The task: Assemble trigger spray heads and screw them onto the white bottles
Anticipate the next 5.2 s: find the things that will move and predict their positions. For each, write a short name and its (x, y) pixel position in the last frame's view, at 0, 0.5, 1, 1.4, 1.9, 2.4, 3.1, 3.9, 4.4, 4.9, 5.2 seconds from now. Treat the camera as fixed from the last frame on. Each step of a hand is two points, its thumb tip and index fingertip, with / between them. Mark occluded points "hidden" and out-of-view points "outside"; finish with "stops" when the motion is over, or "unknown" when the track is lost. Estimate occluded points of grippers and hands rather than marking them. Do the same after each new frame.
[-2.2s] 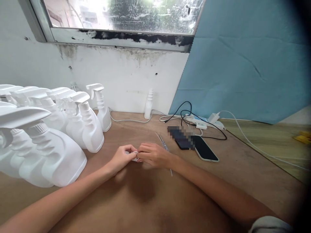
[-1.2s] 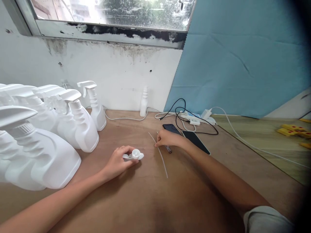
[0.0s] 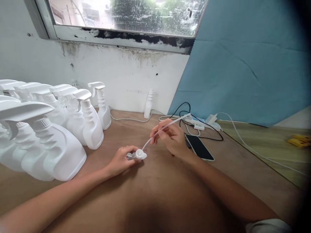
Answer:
white trigger spray head: (138, 155) (138, 155) (138, 157) (138, 155) (137, 155) (137, 150) (140, 147) (262, 77) (222, 89) (184, 101) (163, 107)
thin translucent dip tube: (164, 127) (165, 134) (151, 123) (161, 127) (159, 133) (156, 121) (166, 118) (204, 99) hidden hidden hidden
white plastic bottle: (148, 106) (148, 106) (148, 106) (148, 106) (148, 106) (148, 106) (148, 106) (150, 102) (152, 147) (153, 153) (148, 153)
left hand: (141, 160)/(141, 155) (141, 160)/(142, 155) (142, 160)/(141, 154) (141, 159)/(140, 156) (142, 159)/(141, 156) (138, 155)/(136, 145) (143, 148)/(136, 132) (152, 110)/(148, 107) (144, 161)/(143, 151) (142, 166)/(144, 155) (141, 166)/(141, 157)
right hand: (158, 131)/(161, 132) (154, 141)/(153, 142) (138, 150)/(138, 152) (140, 150)/(142, 153) (140, 151)/(143, 154) (140, 142)/(142, 145) (149, 145)/(134, 142) (240, 84)/(239, 74) unknown

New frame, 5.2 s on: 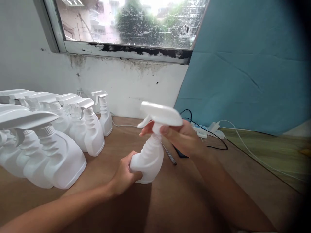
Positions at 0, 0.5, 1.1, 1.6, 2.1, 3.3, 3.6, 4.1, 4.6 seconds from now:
white trigger spray head: (160, 116) (151, 124) (152, 124) (150, 124) (150, 125) (151, 127) stops
white plastic bottle: (148, 161) (145, 162) (145, 162) (145, 161) (145, 162) (147, 162) (146, 163) (145, 163) (143, 165)
left hand: (140, 175)/(140, 164) (138, 175)/(138, 165) (155, 111)/(151, 94) (159, 118)/(155, 118) (159, 120)/(155, 122) (160, 124)/(153, 126) stops
right hand: (160, 127)/(148, 126) (144, 138)/(141, 135) (146, 134)/(141, 137) (154, 134)/(144, 133) (152, 138)/(141, 130) (152, 136)/(141, 131) (150, 138)/(140, 132) (149, 140)/(141, 132) (149, 139)/(143, 137)

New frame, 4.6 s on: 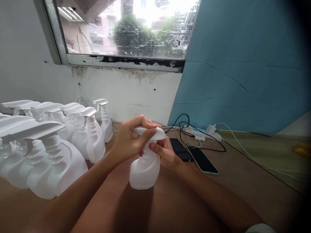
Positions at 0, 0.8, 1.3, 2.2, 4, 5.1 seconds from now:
white trigger spray head: (151, 135) (151, 133) (151, 133) (153, 134) (152, 131) (129, 113)
white plastic bottle: (145, 169) (146, 169) (146, 169) (147, 172) (148, 167) (129, 137)
left hand: (160, 129)/(154, 133) (157, 128)/(153, 132) (158, 127)/(153, 131) (159, 129)/(156, 133) (152, 143)/(152, 141) (132, 156)/(127, 138)
right hand: (149, 144)/(144, 143) (149, 143)/(142, 141) (148, 141)/(142, 137) (144, 153)/(141, 145) (143, 143)/(137, 141) (131, 149)/(132, 138)

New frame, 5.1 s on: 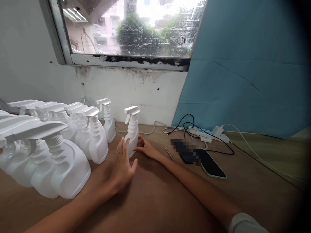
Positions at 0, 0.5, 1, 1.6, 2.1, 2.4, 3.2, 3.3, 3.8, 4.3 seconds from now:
white trigger spray head: (132, 113) (118, 106) (118, 105) (118, 105) (118, 105) (118, 105) (117, 105) (117, 106) (151, 114) (142, 115)
white plastic bottle: (132, 137) (120, 130) (120, 129) (120, 129) (120, 129) (120, 129) (119, 130) (119, 131) (140, 149) (140, 152)
left hand: (135, 157)/(129, 138) (140, 169)/(147, 159) (142, 175)/(148, 172) (143, 175)/(149, 172) (143, 175)/(148, 172) (143, 176)/(148, 172) (138, 168)/(142, 157) (136, 164)/(137, 152) (143, 166)/(129, 145) (144, 169)/(131, 145)
right hand: (133, 150)/(134, 138) (123, 139)/(123, 129) (136, 152)/(132, 148) (145, 163)/(136, 157) (145, 163)/(137, 157) (145, 163)/(137, 157) (116, 113)/(118, 109) (116, 112)/(118, 111) (144, 120)/(145, 121) (143, 124)/(136, 123)

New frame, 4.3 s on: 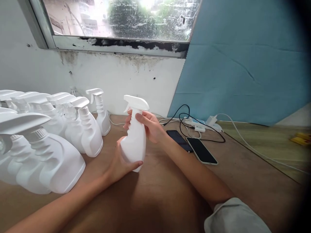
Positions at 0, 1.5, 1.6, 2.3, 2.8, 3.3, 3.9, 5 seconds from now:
white trigger spray head: (136, 104) hidden hidden hidden (156, 119) (146, 141) (141, 138) (139, 139)
thin translucent dip tube: hidden hidden hidden hidden (184, 166) (176, 173) (176, 168) (186, 164)
white plastic bottle: (134, 144) (145, 113) (145, 106) (151, 106) (148, 109) stops
left hand: (140, 160)/(126, 137) (140, 122)/(135, 114) (142, 115)/(136, 109) (153, 116)/(144, 113) (147, 123)/(147, 129) (152, 138)/(150, 141) (142, 131)/(143, 138) (141, 129)/(141, 139)

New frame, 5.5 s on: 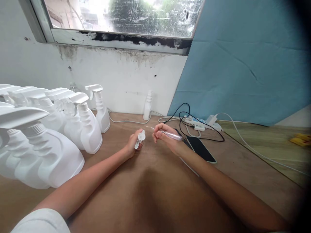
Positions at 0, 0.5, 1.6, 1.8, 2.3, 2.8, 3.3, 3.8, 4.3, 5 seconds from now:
white trigger spray head: (140, 137) (142, 138) (142, 140) (142, 141) (146, 145) (148, 145) (146, 142) stops
small screwdriver: (167, 133) (162, 143) (163, 140) (165, 138) (167, 137) (168, 136) (166, 138) (161, 143) (163, 141) (161, 147)
small white gasket ring: hidden hidden hidden hidden hidden (152, 147) (150, 149) (149, 154) (152, 148) (152, 148)
right hand: (156, 134)/(155, 132) (152, 140)/(149, 139) (151, 139)/(148, 139) (153, 138)/(150, 138) (155, 142)/(152, 142) (159, 142)/(158, 143) (159, 143)/(157, 145) (156, 150)/(153, 151) (159, 147)/(156, 147) (160, 137)/(154, 138)

